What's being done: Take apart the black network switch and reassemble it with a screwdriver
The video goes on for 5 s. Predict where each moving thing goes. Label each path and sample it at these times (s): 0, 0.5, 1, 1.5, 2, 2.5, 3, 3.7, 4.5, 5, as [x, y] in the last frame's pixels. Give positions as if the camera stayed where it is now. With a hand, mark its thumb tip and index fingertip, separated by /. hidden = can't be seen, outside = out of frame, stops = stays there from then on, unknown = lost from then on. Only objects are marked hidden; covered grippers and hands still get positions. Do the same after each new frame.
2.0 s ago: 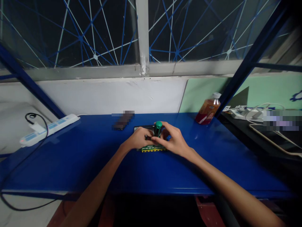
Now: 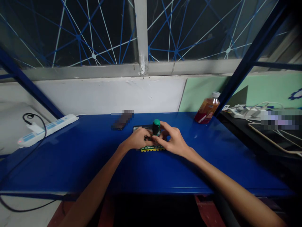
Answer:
green and black screwdriver: [156, 129] [156, 128] [156, 128] [155, 129] [155, 130] [156, 130] [159, 130] [160, 129] [166, 122] [184, 111]
left hand: [157, 143]/[149, 145] [157, 142]/[151, 146] [156, 143]/[151, 145] [154, 143]/[148, 145] [155, 143]/[150, 146] [156, 143]/[150, 148] [157, 144]/[152, 148] [155, 144]/[153, 146] [156, 141]/[158, 140] [155, 140]/[157, 138]
right hand: [156, 137]/[155, 123] [157, 137]/[155, 122] [155, 138]/[155, 125] [155, 137]/[154, 131] [154, 139]/[159, 138] [154, 139]/[156, 137] [153, 139]/[157, 136] [154, 138]/[155, 136] [159, 127]/[164, 128] [178, 113]/[183, 118]

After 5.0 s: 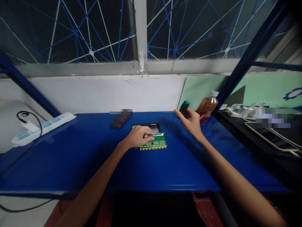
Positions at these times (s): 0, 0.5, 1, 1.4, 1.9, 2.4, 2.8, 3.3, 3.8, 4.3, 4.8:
green and black screwdriver: [183, 110] [178, 114] [179, 112] [175, 115] [172, 116] [175, 115] [177, 114] [178, 114] [179, 113] [177, 114] [172, 118]
left hand: [153, 138]/[156, 137] [153, 139]/[155, 138] [155, 136]/[157, 138] [162, 143]/[162, 140] [161, 142]/[161, 143] [161, 141]/[161, 144] [161, 138]/[158, 145] [161, 138]/[158, 145] [161, 136]/[159, 144] [160, 136]/[157, 143] [153, 137]/[157, 133]
right hand: [177, 111]/[182, 116] [172, 116]/[178, 120] [174, 114]/[179, 119] [169, 115]/[174, 121] [166, 118]/[172, 123] [168, 116]/[174, 122] [171, 114]/[175, 120] [173, 113]/[177, 120] [173, 113]/[178, 120] [171, 115]/[175, 120] [166, 120]/[170, 123]

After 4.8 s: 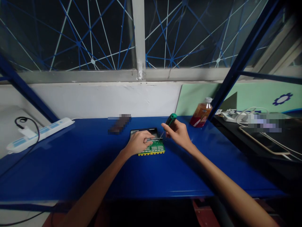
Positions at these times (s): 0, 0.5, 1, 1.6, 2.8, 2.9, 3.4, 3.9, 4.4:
green and black screwdriver: [169, 123] [167, 124] [166, 124] [165, 124] [162, 122] stops
left hand: [151, 142]/[155, 138] [151, 144]/[156, 142] [153, 143]/[156, 141] [162, 140]/[159, 139] [162, 135]/[159, 138] [161, 135]/[157, 140] [160, 136]/[159, 142] stops
right hand: [163, 125]/[168, 129] [162, 127]/[168, 131] [161, 128]/[167, 131] [158, 128]/[166, 130] [161, 128]/[162, 120] [160, 129]/[162, 121] stops

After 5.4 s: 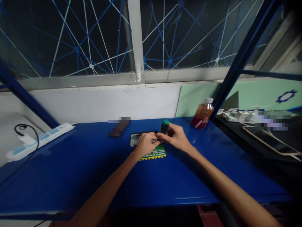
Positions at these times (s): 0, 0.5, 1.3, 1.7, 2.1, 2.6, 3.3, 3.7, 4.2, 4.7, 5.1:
green and black screwdriver: [164, 129] [162, 127] [163, 127] [163, 127] [163, 128] [163, 127] [161, 127] [161, 126] [162, 126] [163, 126] [171, 120]
left hand: [161, 141]/[158, 145] [161, 141]/[162, 143] [162, 141]/[161, 142] [161, 140]/[161, 144] [161, 140]/[160, 143] [162, 140]/[158, 144] [162, 140]/[160, 144] [161, 140]/[163, 142] [160, 140]/[162, 143] [161, 141]/[161, 143] [162, 141]/[164, 139]
right hand: [159, 134]/[163, 133] [162, 134]/[161, 130] [160, 134]/[161, 129] [160, 135]/[160, 126] [160, 135]/[160, 127] [160, 134]/[161, 128] [160, 134]/[161, 128] [161, 134]/[159, 126] [161, 133]/[160, 126] [160, 132]/[161, 127] [168, 124]/[169, 121]

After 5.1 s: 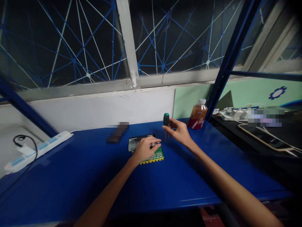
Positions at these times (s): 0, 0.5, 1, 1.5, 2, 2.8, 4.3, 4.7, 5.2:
green and black screwdriver: [166, 123] [164, 126] [165, 123] [166, 123] [166, 122] [167, 121] [137, 132] stops
left hand: [159, 145]/[161, 142] [160, 145]/[162, 143] [160, 148]/[162, 143] [160, 146]/[160, 149] [160, 145]/[161, 149] [159, 144]/[160, 149] [141, 148]/[142, 150] stops
right hand: [164, 127]/[165, 124] [163, 129]/[164, 127] [163, 126]/[165, 126] [164, 126]/[166, 126] [164, 125]/[167, 123] [164, 125]/[166, 123] [136, 138]/[137, 130] stops

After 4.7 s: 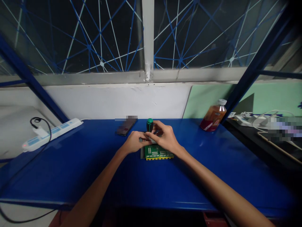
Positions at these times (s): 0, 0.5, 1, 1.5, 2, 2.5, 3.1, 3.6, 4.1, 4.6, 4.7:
right hand: [149, 133]/[149, 125] [150, 133]/[148, 124] [149, 135]/[148, 123] [151, 135]/[148, 123] [149, 136]/[147, 125] [148, 137]/[148, 124] [149, 136]/[147, 126] [150, 136]/[147, 127] [150, 136]/[148, 129] [149, 136]/[149, 132] [150, 137]/[149, 131]

